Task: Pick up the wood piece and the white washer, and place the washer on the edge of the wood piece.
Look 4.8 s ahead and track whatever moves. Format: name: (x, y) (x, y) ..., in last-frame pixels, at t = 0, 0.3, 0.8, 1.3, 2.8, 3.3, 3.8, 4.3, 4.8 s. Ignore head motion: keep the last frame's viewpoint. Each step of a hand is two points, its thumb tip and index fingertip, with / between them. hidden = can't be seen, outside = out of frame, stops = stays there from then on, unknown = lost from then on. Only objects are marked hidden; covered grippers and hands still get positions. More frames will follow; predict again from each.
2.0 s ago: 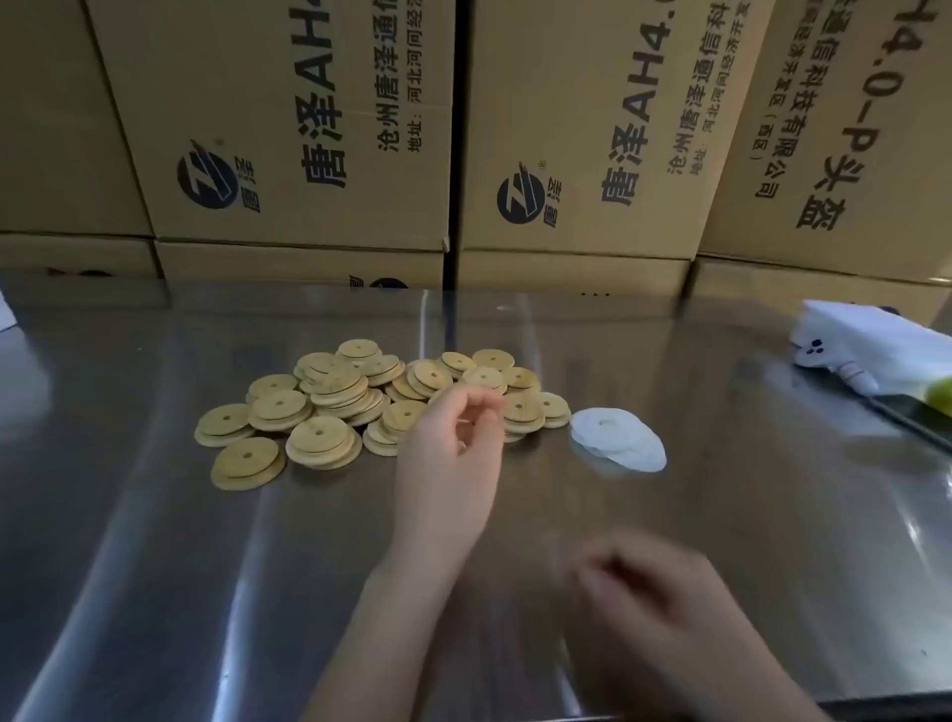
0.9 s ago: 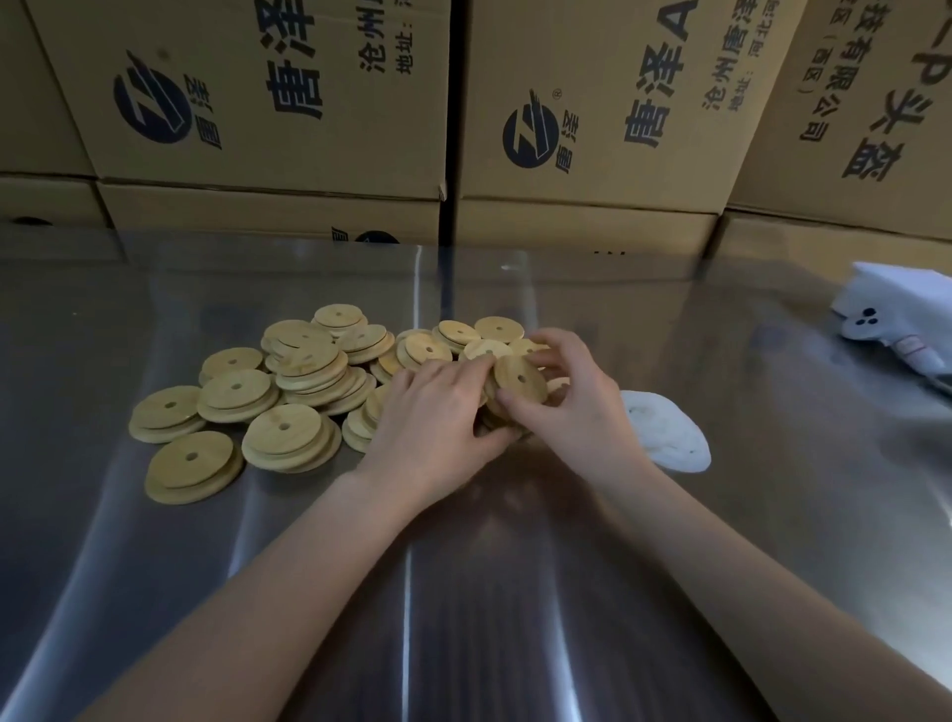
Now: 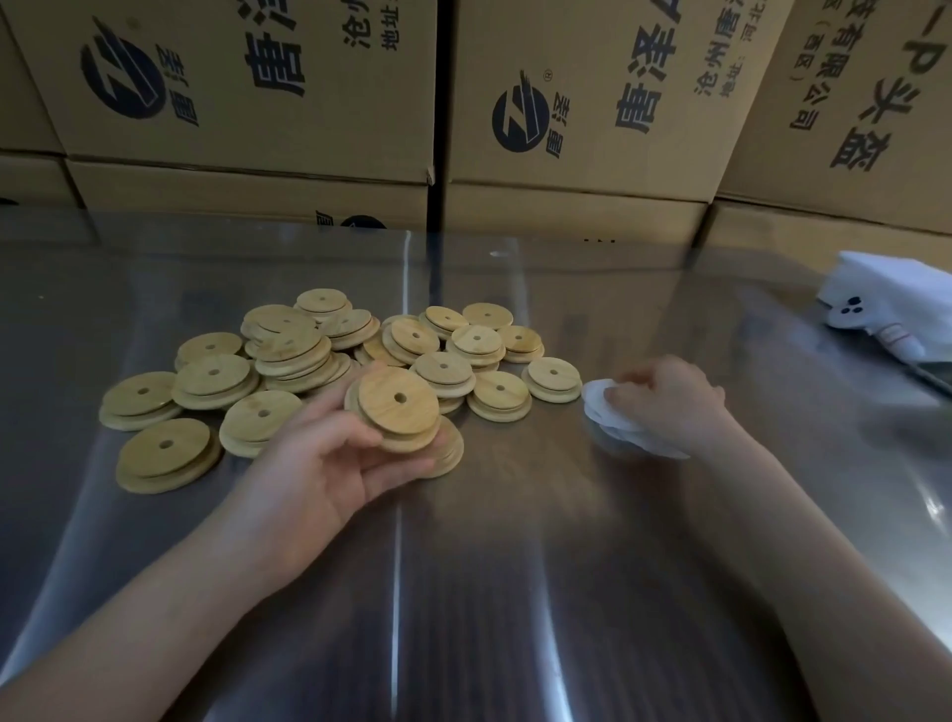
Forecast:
round wooden lid with hole: (396, 405) (434, 396) (459, 394) (451, 391) (490, 412) (489, 409) (474, 408) stops
white silicone ring washer: hidden hidden hidden (583, 384) (494, 410) (493, 407) (473, 407) (475, 407) (481, 407)
left hand: (381, 442)/(404, 362) (451, 399)/(453, 371) (473, 402)/(466, 365) (466, 399)/(459, 359) (471, 386)/(502, 372) (461, 384)/(491, 369) (476, 391)/(477, 378) (478, 399)/(464, 385) (472, 405)/(460, 357)
right hand: (615, 392)/(618, 407) (619, 381)/(612, 386) (640, 378)/(637, 395) (591, 338)/(567, 330) (514, 371)/(505, 372) (518, 375)/(500, 368) (504, 400)/(488, 368) (509, 392)/(530, 345) (517, 392)/(543, 369)

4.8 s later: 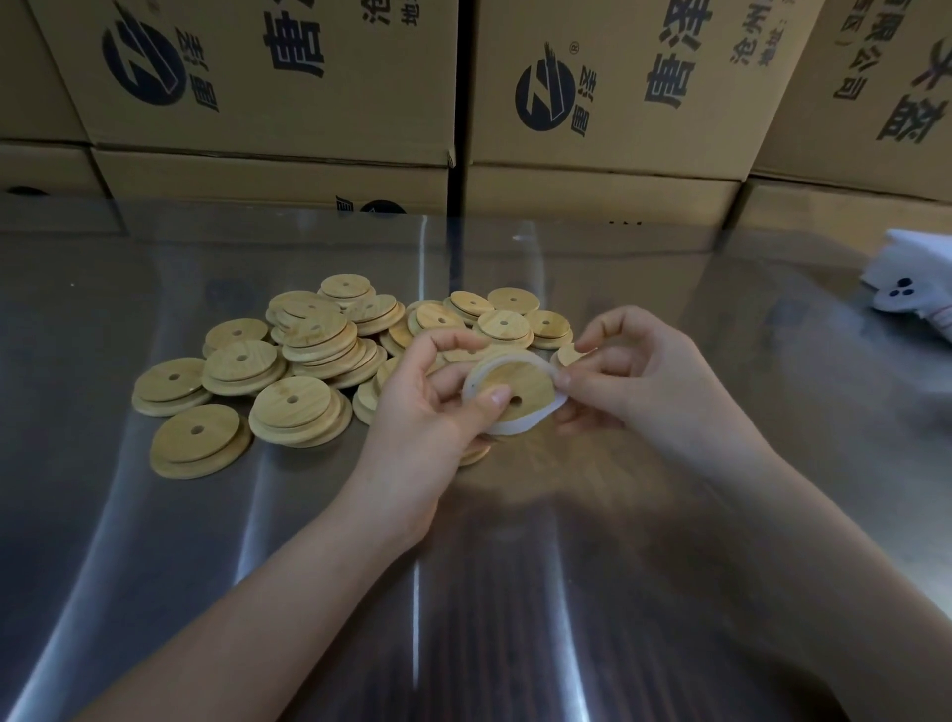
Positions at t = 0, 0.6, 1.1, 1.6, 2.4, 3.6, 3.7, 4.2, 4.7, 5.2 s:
left hand: (506, 391)/(494, 341) (509, 389)/(520, 356) (516, 390)/(526, 342) (505, 386)/(533, 342) (498, 383)/(522, 330) (515, 397)/(514, 358) (509, 396)/(525, 347) (489, 390)/(516, 342) (496, 381)/(524, 338) (509, 407)/(544, 365)
right hand: (552, 378)/(580, 353) (532, 383)/(535, 395) (539, 377)/(533, 386) (542, 381)/(540, 393) (540, 375)/(542, 389) (538, 381)/(553, 396) (543, 380)/(554, 392) (541, 369)/(538, 386) (555, 365)/(552, 388) (552, 370)/(555, 379)

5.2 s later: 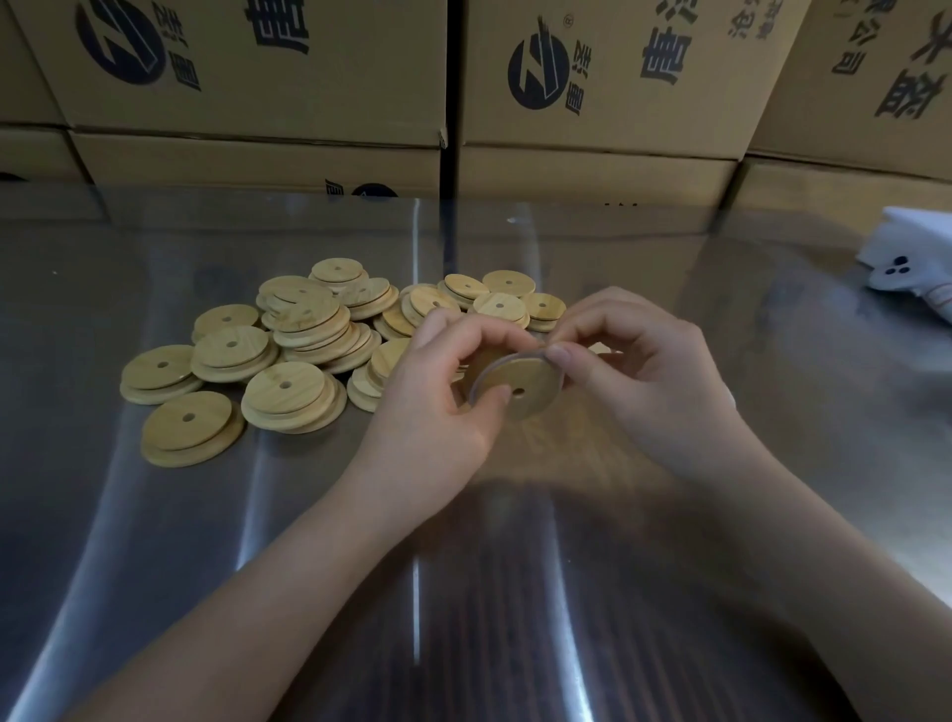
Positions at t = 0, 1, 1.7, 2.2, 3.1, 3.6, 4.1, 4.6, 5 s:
round wooden lid with hole: (515, 381) (512, 349) (515, 361) (528, 353) (521, 362) (528, 351) (532, 349) (534, 342) (537, 362)
white silicone ring washer: (515, 384) (504, 356) (504, 366) (507, 362) (499, 372) (504, 355) (505, 352) (503, 347) (515, 362)
left hand: (506, 388)/(542, 344) (486, 374)/(488, 356) (512, 381)/(505, 334) (516, 375)/(507, 337) (528, 384)/(531, 310) (522, 363)/(527, 319) (500, 351)/(518, 312) (512, 358)/(523, 310) (471, 323)/(524, 331)
right hand: (549, 350)/(553, 359) (554, 345)/(554, 345) (551, 351)/(552, 362) (560, 349)/(558, 356) (548, 360)/(539, 361) (545, 359)/(565, 333) (554, 342)/(564, 324) (557, 344)/(555, 350) (555, 336)/(554, 315)

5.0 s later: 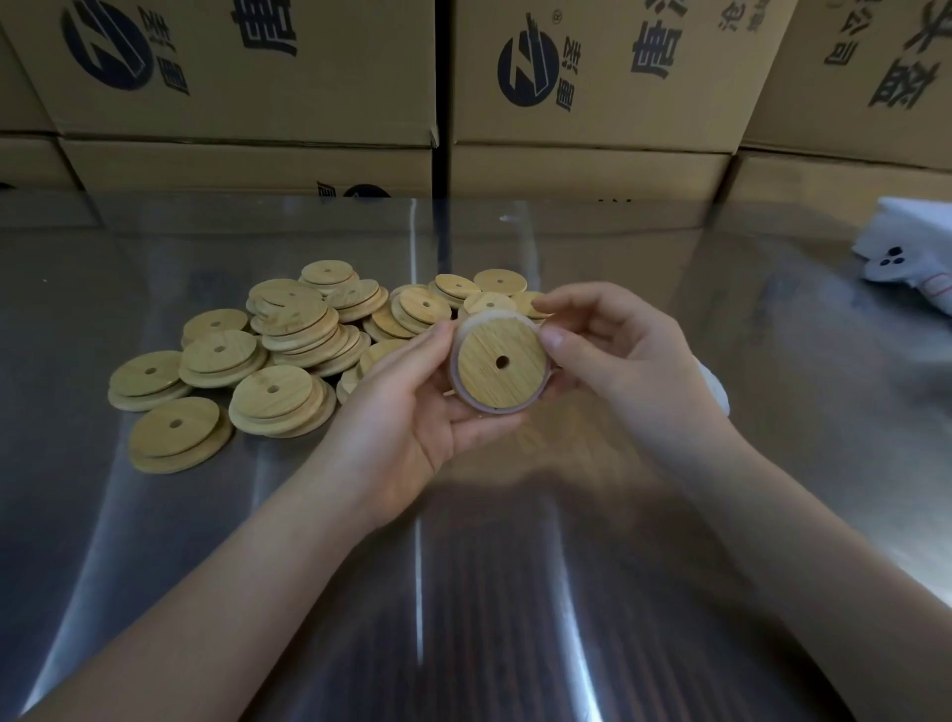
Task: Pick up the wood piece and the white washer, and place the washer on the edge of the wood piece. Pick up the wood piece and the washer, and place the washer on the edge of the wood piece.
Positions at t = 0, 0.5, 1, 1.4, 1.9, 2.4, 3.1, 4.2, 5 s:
round wooden lid with hole: hidden hidden (644, 300) (643, 313) (618, 305) (608, 307) stops
white silicone ring washer: (501, 362) (497, 359) (651, 303) (652, 317) (626, 309) hidden hidden (621, 309) (621, 309)
round wooden lid with hole: hidden hidden (565, 343) (565, 343) (565, 343) (560, 340) (553, 301) (437, 358) (438, 359)
left hand: (455, 323)/(509, 329) (459, 330)/(513, 327) (458, 366)/(491, 362) (472, 387)/(508, 389) (476, 393)/(509, 396) (477, 393)/(511, 396) (470, 374)/(493, 367) (457, 351)/(460, 332) (464, 351)/(468, 330)
right hand: (541, 334)/(538, 313) (532, 347)/(521, 310) (678, 298)/(685, 279) (674, 309)/(674, 296) (648, 307)/(650, 300) (548, 348)/(554, 290) (545, 318)/(583, 232) (621, 348)/(607, 343) (632, 331)/(625, 340)

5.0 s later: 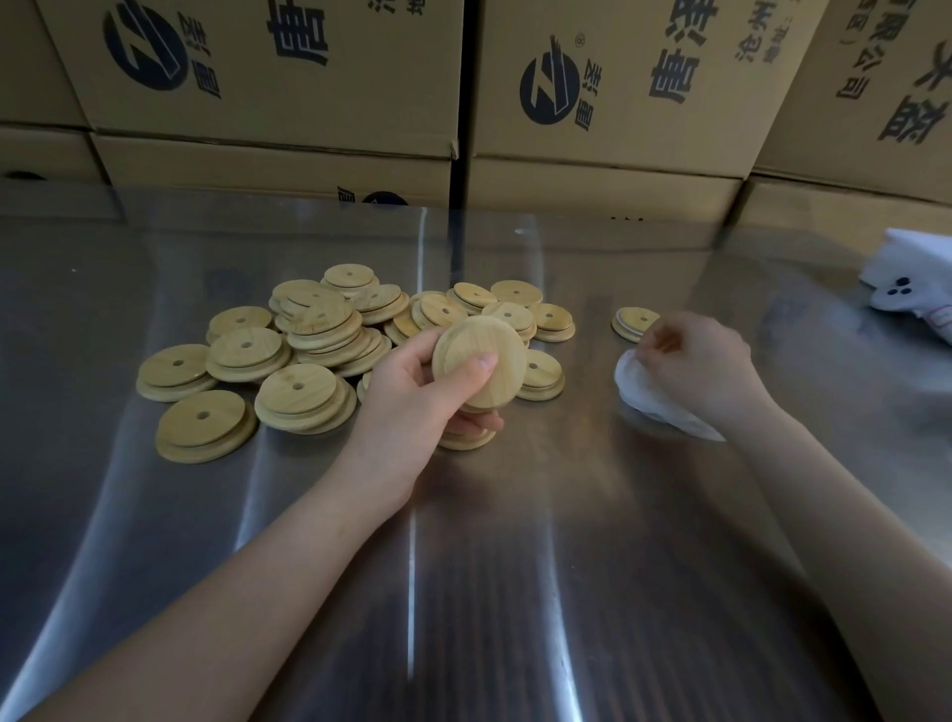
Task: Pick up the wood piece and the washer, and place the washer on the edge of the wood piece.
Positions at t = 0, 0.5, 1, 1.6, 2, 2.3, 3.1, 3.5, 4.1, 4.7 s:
round wooden lid with hole: (480, 363) (472, 365) (486, 374) (517, 390) (524, 396) (521, 397) (514, 399) (513, 401) (516, 412) (504, 397)
white silicone ring washer: hidden (626, 331) (567, 344) (521, 385) (526, 389) (520, 389) (516, 393) (516, 396) (515, 408) (504, 392)
left hand: (489, 358)/(494, 338) (486, 356)/(490, 330) (499, 385)/(491, 333) (529, 372)/(534, 340) (510, 365)/(541, 347) (524, 389)/(534, 326) (500, 360)/(498, 369) (493, 365)/(502, 341) (516, 382)/(502, 376) (496, 364)/(484, 359)
right hand: (647, 347)/(639, 355) (643, 307)/(644, 310) (596, 314)/(599, 310) (540, 349)/(540, 352) (541, 348)/(542, 351) (543, 351)/(544, 357) (539, 363)/(536, 360) (537, 365)/(534, 363) (531, 370)/(527, 366) (537, 375)/(543, 347)

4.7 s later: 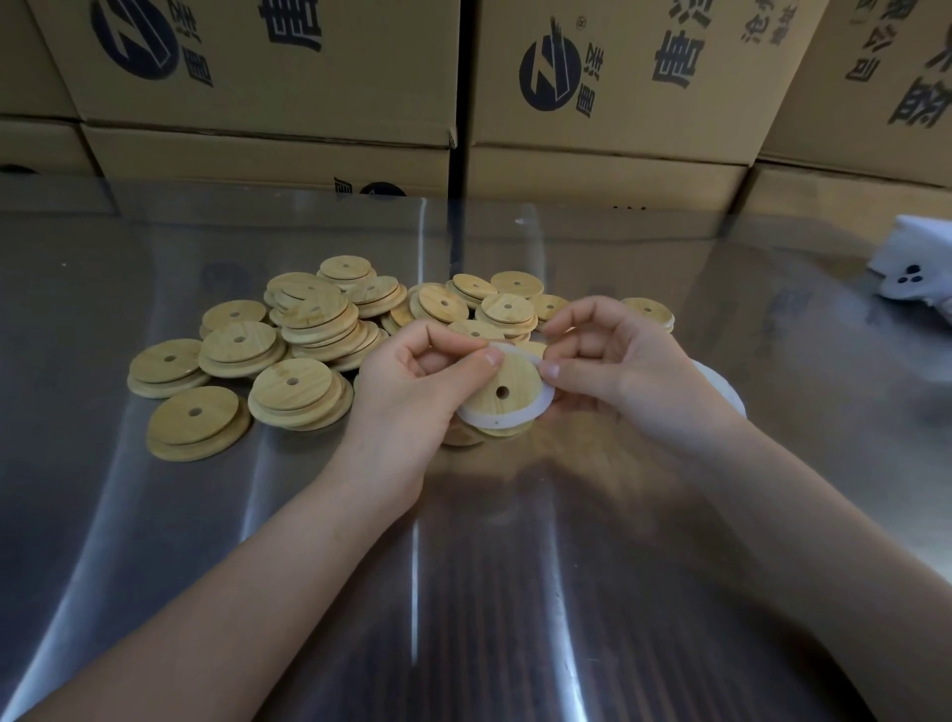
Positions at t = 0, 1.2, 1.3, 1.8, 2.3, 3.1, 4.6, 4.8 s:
round wooden lid with hole: (503, 392) (495, 392) (497, 406) (506, 411) (517, 418) (504, 398) stops
white silicone ring washer: (504, 386) (498, 393) (500, 406) (508, 411) (520, 420) (506, 398) stops
left hand: (496, 356)/(483, 352) (520, 382)/(525, 345) (521, 382)/(527, 355) (521, 384)/(537, 357) (526, 388)/(553, 359) (505, 379)/(529, 332) (521, 386)/(537, 346) (522, 388)/(541, 347)
right hand: (538, 368)/(544, 339) (528, 370)/(534, 377) (524, 374)/(531, 381) (538, 384)/(539, 395) (549, 390)/(554, 402) (535, 368)/(542, 381) (537, 363)/(544, 369) (539, 365)/(541, 377)

